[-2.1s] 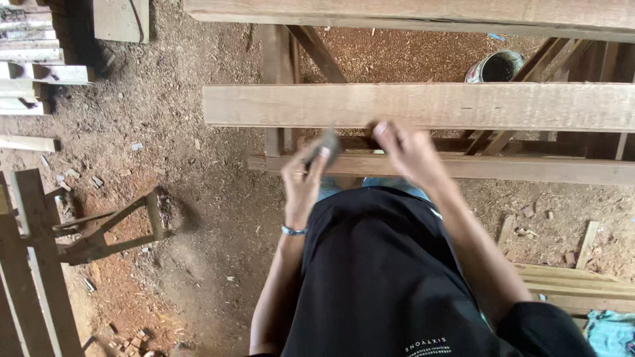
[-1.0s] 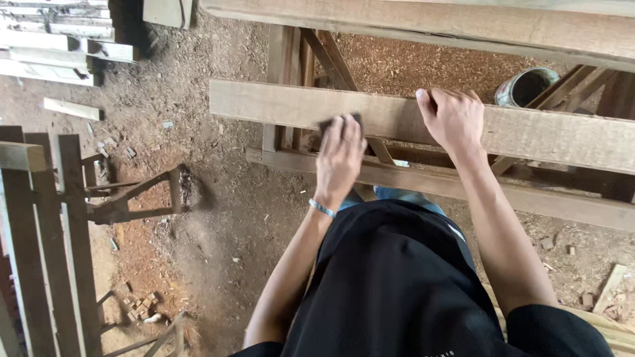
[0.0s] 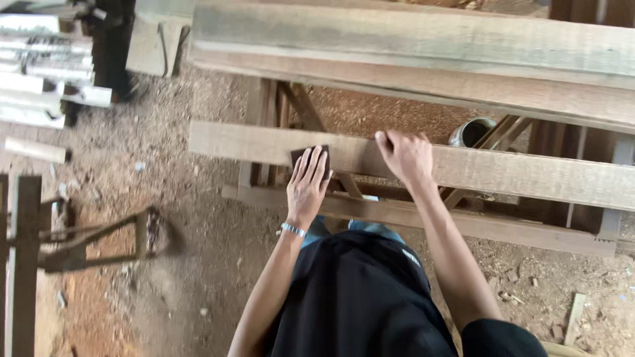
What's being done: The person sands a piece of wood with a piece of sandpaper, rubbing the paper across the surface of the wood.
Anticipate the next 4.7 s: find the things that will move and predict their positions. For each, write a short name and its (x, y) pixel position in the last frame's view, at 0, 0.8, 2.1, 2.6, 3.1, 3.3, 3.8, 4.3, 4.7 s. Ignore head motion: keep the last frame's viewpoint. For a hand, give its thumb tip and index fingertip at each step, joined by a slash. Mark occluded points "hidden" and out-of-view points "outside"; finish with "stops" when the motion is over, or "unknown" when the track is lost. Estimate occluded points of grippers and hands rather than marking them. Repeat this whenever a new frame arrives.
dark square piece of sandpaper: (311, 161) (298, 160) (322, 155) (294, 149) (270, 136) (289, 128) (268, 114) (264, 120) (259, 135)
left hand: (330, 171)/(324, 152) (304, 162)/(310, 146) (333, 165)/(335, 145) (312, 160)/(312, 140) (279, 150)/(279, 126) (313, 136)/(302, 118) (287, 116)/(277, 97) (286, 119)/(273, 105) (274, 143)/(264, 124)
right hand: (378, 134)/(390, 149) (383, 131)/(395, 148) (387, 123)/(401, 142) (386, 124)/(401, 142) (388, 127)/(402, 141) stops

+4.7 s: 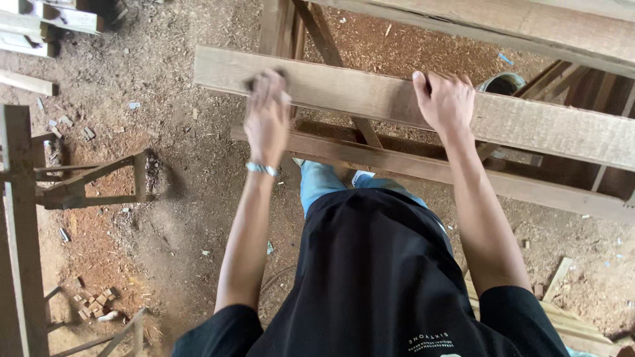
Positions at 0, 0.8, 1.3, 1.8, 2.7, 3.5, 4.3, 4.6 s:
dark square piece of sandpaper: (266, 82) (270, 71) (244, 60) (224, 54) (190, 50) (290, 85) (319, 74) (348, 96)
left hand: (283, 93)/(272, 69) (290, 79)/(280, 54) (256, 76)/(259, 54) (239, 61)/(236, 42) (208, 57)/(204, 39) (309, 105)/(310, 80) (349, 82)/(344, 61) (364, 110)/(364, 87)
right hand: (417, 73)/(430, 91) (410, 66)/(421, 84) (428, 60)/(430, 74) (428, 58)/(439, 85) (426, 64)/(435, 86) (428, 63)/(432, 101) (417, 65)/(421, 86) (423, 69)/(424, 84)

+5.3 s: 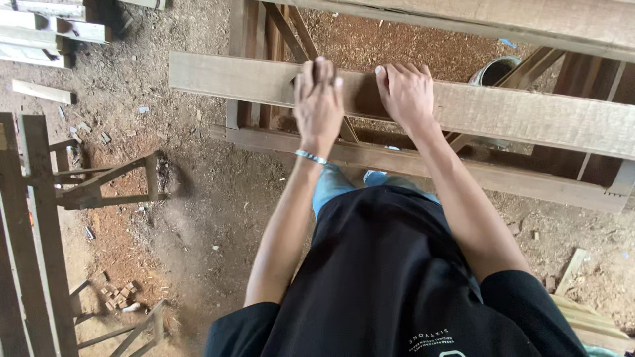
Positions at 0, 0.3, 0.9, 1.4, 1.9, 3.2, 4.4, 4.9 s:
dark square piece of sandpaper: (313, 77) (323, 86) (333, 84) (332, 82) (326, 110) (345, 163) (367, 117) (358, 114)
left hand: (340, 81)/(331, 61) (341, 96)/(336, 75) (354, 100)/(348, 77) (350, 96)/(343, 75) (295, 100)/(313, 92) (324, 126)/(329, 98) (324, 107)/(334, 74) (323, 112)/(333, 89)
right hand: (381, 68)/(385, 79) (383, 69)/(388, 81) (383, 69)/(389, 77) (382, 68)/(387, 77) (379, 68)/(386, 82) (337, 165)/(346, 141) (350, 127)/(367, 105) (342, 128)/(356, 105)

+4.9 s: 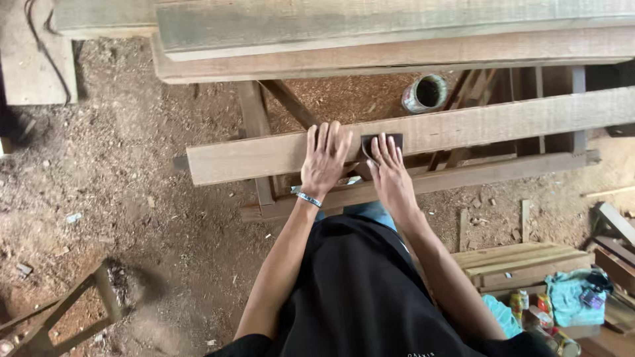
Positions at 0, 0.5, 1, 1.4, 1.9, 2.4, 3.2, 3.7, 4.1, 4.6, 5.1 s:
dark square piece of sandpaper: (382, 146) (377, 148) (380, 146) (376, 146) (374, 143) (372, 141) (373, 158) (374, 154) (374, 152) (370, 144) (383, 166)
left hand: (340, 152)/(347, 130) (344, 150)/(346, 138) (353, 162)/(346, 141) (342, 150)/(346, 134) (355, 161)/(347, 130) (349, 162)/(347, 136) (343, 156)/(347, 133) (351, 161)/(347, 135) (335, 158)/(345, 140) (344, 151)/(344, 128) (337, 145)/(342, 135)
right hand: (370, 162)/(376, 138) (363, 164)/(371, 139) (367, 161)/(374, 139) (361, 162)/(370, 138) (360, 156)/(368, 133) (359, 157)/(368, 132) (360, 174)/(368, 149) (361, 168)/(369, 145) (362, 168)/(371, 143) (357, 161)/(365, 135) (408, 166)/(384, 162)

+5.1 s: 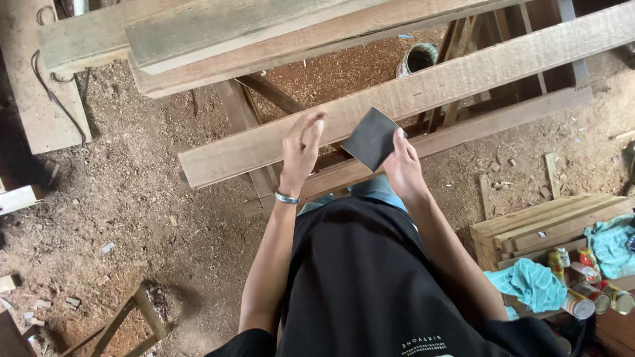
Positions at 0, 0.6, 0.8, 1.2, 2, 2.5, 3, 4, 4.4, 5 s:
dark square piece of sandpaper: (373, 139) (279, 131) (315, 119) (367, 119) (338, 136) (364, 117) (357, 127) (321, 128) (343, 121) (310, 127)
left hand: (323, 124)/(327, 115) (290, 138)/(288, 120) (337, 133)/(323, 113) (381, 133)/(383, 111) (349, 145)/(343, 126) (375, 129)/(372, 112) (369, 135)/(366, 115) (336, 134)/(329, 132) (361, 130)/(347, 120) (329, 125)/(309, 116)
right hand: (397, 134)/(374, 135) (400, 126)/(388, 128) (440, 110)/(425, 110) (464, 51)/(456, 50) (427, 71)/(423, 61) (434, 104)/(424, 51) (436, 111)/(424, 57) (432, 110)/(422, 58) (431, 107)/(422, 56) (426, 108)/(419, 58)

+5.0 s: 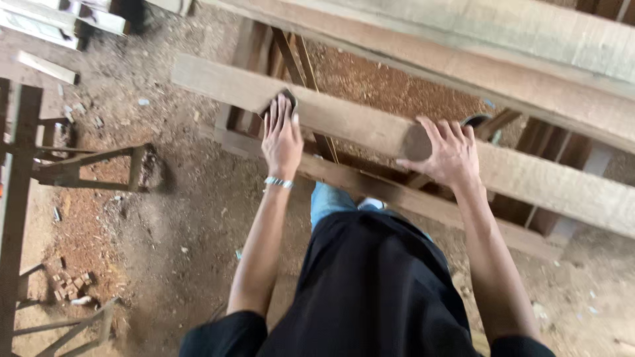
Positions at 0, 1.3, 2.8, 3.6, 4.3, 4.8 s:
dark square piece of sandpaper: (280, 105) (303, 108) (329, 118) (332, 122) (322, 114) (340, 113)
left hand: (296, 114)/(288, 97) (314, 123)/(310, 106) (340, 137)/(336, 123) (343, 136)/(348, 120) (326, 115)/(323, 102) (351, 127)/(349, 105)
right hand: (398, 164)/(422, 113) (398, 161)/(422, 110) (400, 156)/(424, 107) (404, 156)/(430, 105) stops

